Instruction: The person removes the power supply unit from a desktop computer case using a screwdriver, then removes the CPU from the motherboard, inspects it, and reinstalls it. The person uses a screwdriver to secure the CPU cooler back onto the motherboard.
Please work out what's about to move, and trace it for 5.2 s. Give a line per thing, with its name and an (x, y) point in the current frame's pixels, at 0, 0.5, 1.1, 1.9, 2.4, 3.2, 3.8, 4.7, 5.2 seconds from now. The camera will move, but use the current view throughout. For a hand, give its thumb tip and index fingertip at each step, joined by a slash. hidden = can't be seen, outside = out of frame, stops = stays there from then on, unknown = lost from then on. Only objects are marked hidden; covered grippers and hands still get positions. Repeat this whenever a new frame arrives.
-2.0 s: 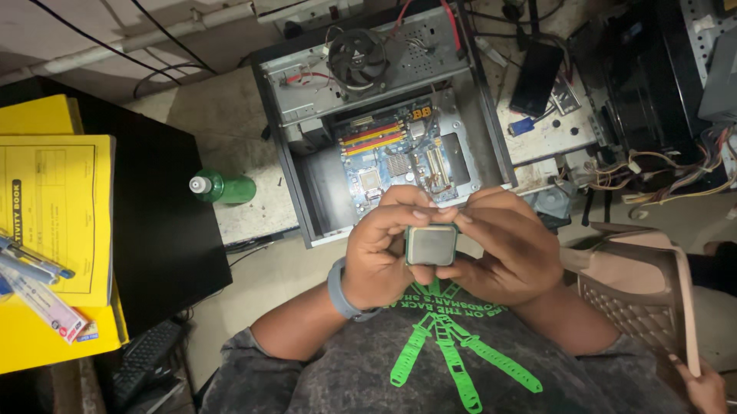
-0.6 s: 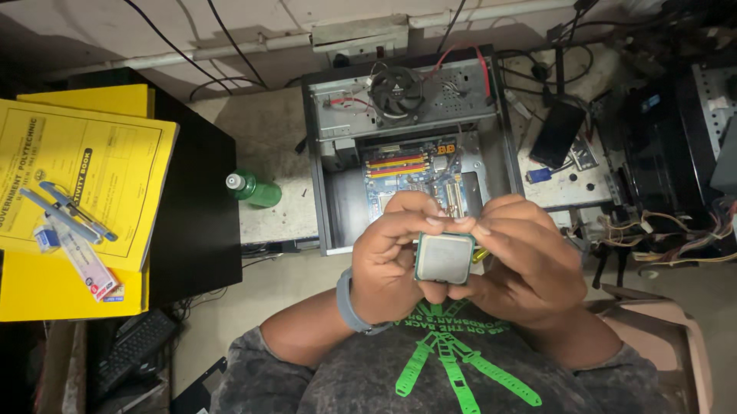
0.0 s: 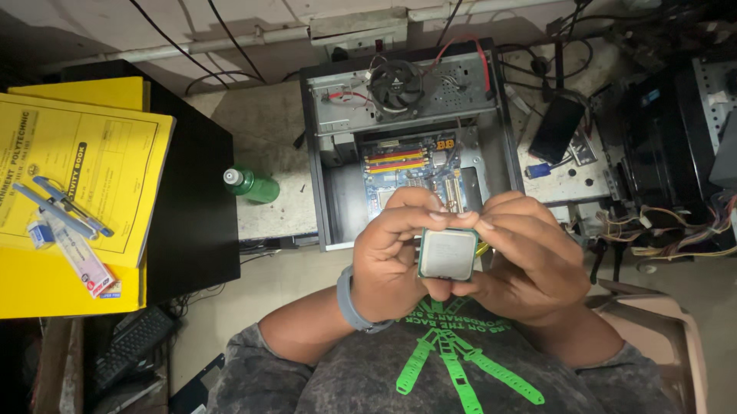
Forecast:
square silver CPU chip: (447, 254) (449, 253) (449, 252) (449, 252) (450, 242) (447, 232) (464, 241) (386, 212) (384, 202)
small metal CPU socket bracket: hidden hidden hidden hidden hidden (468, 241) (465, 250) (492, 196) (493, 197)
left hand: (448, 298)/(439, 223) (451, 299)/(441, 224) (450, 297)/(442, 221) (449, 299)/(443, 221) (467, 279)/(443, 216) (444, 248)/(444, 214) (468, 271)/(478, 227) (400, 212)/(395, 194) (380, 203)/(389, 187)
right hand: (451, 292)/(476, 224) (452, 291)/(478, 223) (452, 285)/(479, 222) (454, 287)/(478, 223) (452, 276)/(477, 216) (457, 251)/(469, 220) (470, 262)/(466, 244) (500, 203)/(497, 190) (499, 202)/(497, 190)

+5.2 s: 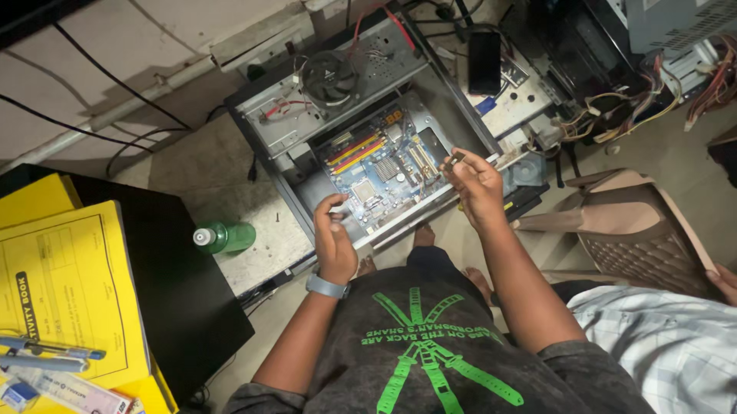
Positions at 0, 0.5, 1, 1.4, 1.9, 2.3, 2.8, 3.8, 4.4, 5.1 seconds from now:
square silver CPU chip: (339, 214) (344, 218) (345, 214) (345, 213) (350, 212) (349, 213) (350, 215) (354, 211) (382, 230) (377, 230)
small metal CPU socket bracket: (453, 162) (454, 160) (449, 151) (447, 154) (450, 152) (449, 149) (450, 151) (467, 144) (392, 224) hidden
left hand: (335, 218)/(340, 196) (352, 216)/(346, 200) (357, 214)/(348, 200) (358, 213)/(346, 198) (366, 211)/(352, 193) (366, 214)/(351, 195) (367, 215)/(352, 197) (367, 214)/(355, 197) (395, 244)/(388, 215) (388, 238)/(382, 219)
right hand: (459, 167)/(455, 153) (461, 166)/(455, 153) (451, 158)/(452, 140) (444, 159)/(444, 144) (456, 152)/(448, 141) (460, 152)/(449, 144) (460, 152)/(450, 145) (481, 145)/(467, 134) (396, 232)/(389, 218) (406, 248)/(408, 209)

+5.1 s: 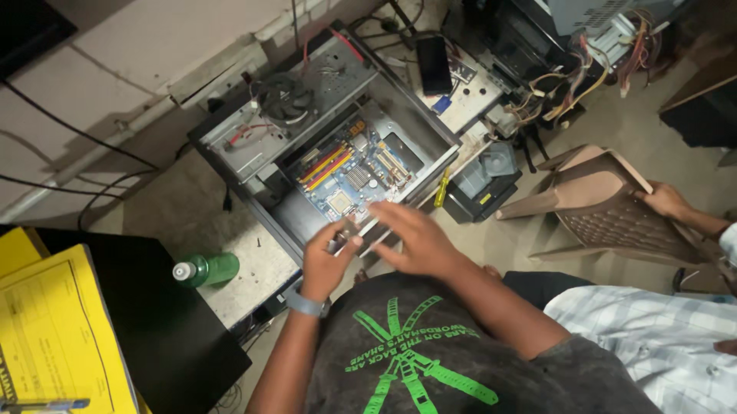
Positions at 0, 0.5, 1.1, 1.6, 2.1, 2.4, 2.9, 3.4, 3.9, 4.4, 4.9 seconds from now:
square silver CPU chip: (349, 233) (380, 247) (376, 246) (368, 235) (364, 254) (334, 240) (338, 219) stops
left hand: (360, 240)/(351, 221) (366, 243)/(389, 246) (360, 239)/(386, 231) (374, 250)/(360, 229) (378, 262)/(368, 253) (347, 245)/(334, 240) (338, 224)/(336, 217) stops
right hand: (376, 246)/(369, 208) (379, 267)/(375, 230) (375, 267)/(379, 228) (375, 250)/(376, 227) (379, 271)/(379, 253) (368, 260)/(372, 225) (392, 185)/(394, 180) stops

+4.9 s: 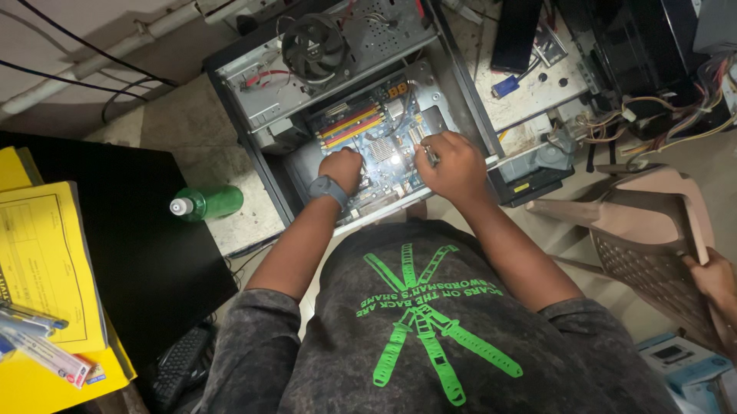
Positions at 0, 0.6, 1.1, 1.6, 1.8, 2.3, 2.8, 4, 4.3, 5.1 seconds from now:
left hand: (351, 173)/(354, 168) (351, 174)/(353, 165) (355, 175)/(354, 162) (352, 198)/(348, 186) (348, 186)/(348, 182) (347, 188)/(348, 176) (338, 155)/(338, 151) (362, 165)/(361, 167) (366, 172)/(365, 167) (359, 159)/(358, 156)

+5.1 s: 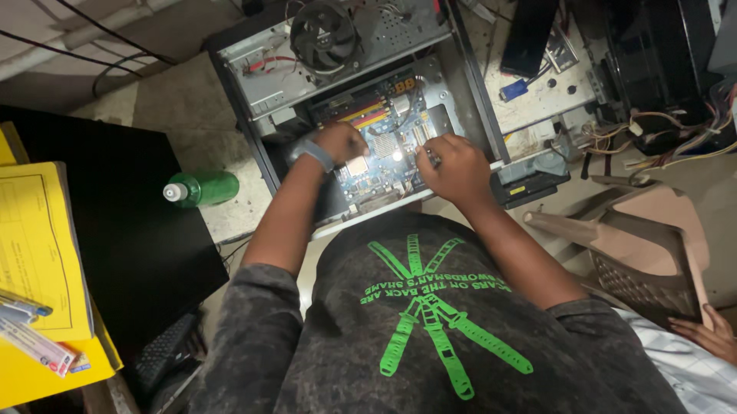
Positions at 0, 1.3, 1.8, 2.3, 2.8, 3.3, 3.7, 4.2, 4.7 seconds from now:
small metal CPU socket bracket: (433, 158) (434, 157) (434, 158) (434, 158) (432, 157) (432, 160) (428, 160) (448, 140) hidden
left hand: (364, 154)/(363, 151) (357, 154)/(365, 154) (363, 164)/(362, 153) (367, 164)/(360, 150) (367, 166)/(360, 149) (355, 160)/(350, 149) (354, 147)/(356, 143) (321, 158)/(312, 148) (323, 190)/(316, 176)
right hand: (421, 150)/(428, 150) (421, 150)/(426, 149) (420, 149)/(425, 150) (419, 149)/(427, 151) (419, 148)/(427, 150) (419, 151)/(426, 152) (415, 155)/(419, 153) (437, 139)/(434, 136) (406, 146)/(392, 130)

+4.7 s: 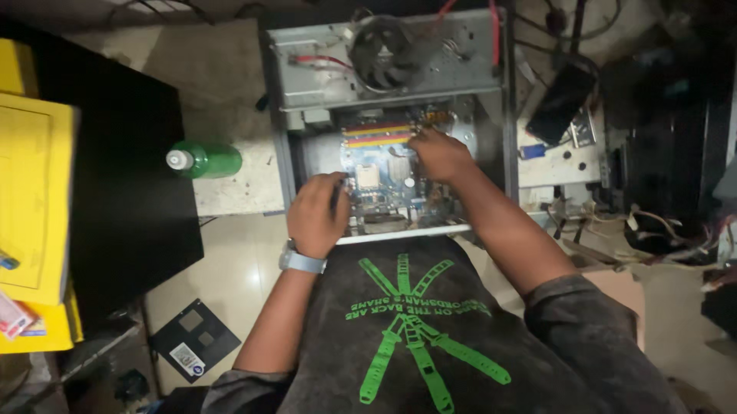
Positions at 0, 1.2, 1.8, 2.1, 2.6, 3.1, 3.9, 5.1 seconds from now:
left hand: (344, 191)/(341, 176) (346, 188)/(342, 176) (348, 189)/(345, 180) (348, 188)/(345, 179) (349, 191)/(348, 185) (391, 188)/(391, 173) (359, 161)/(352, 144) (386, 184)/(370, 151)
right hand: (421, 166)/(412, 147) (473, 162)/(476, 163) (451, 155)/(461, 151) (441, 168)/(434, 160) (419, 182)/(430, 177) (418, 178)/(408, 163) (407, 190)/(395, 188) (420, 218)/(392, 188)

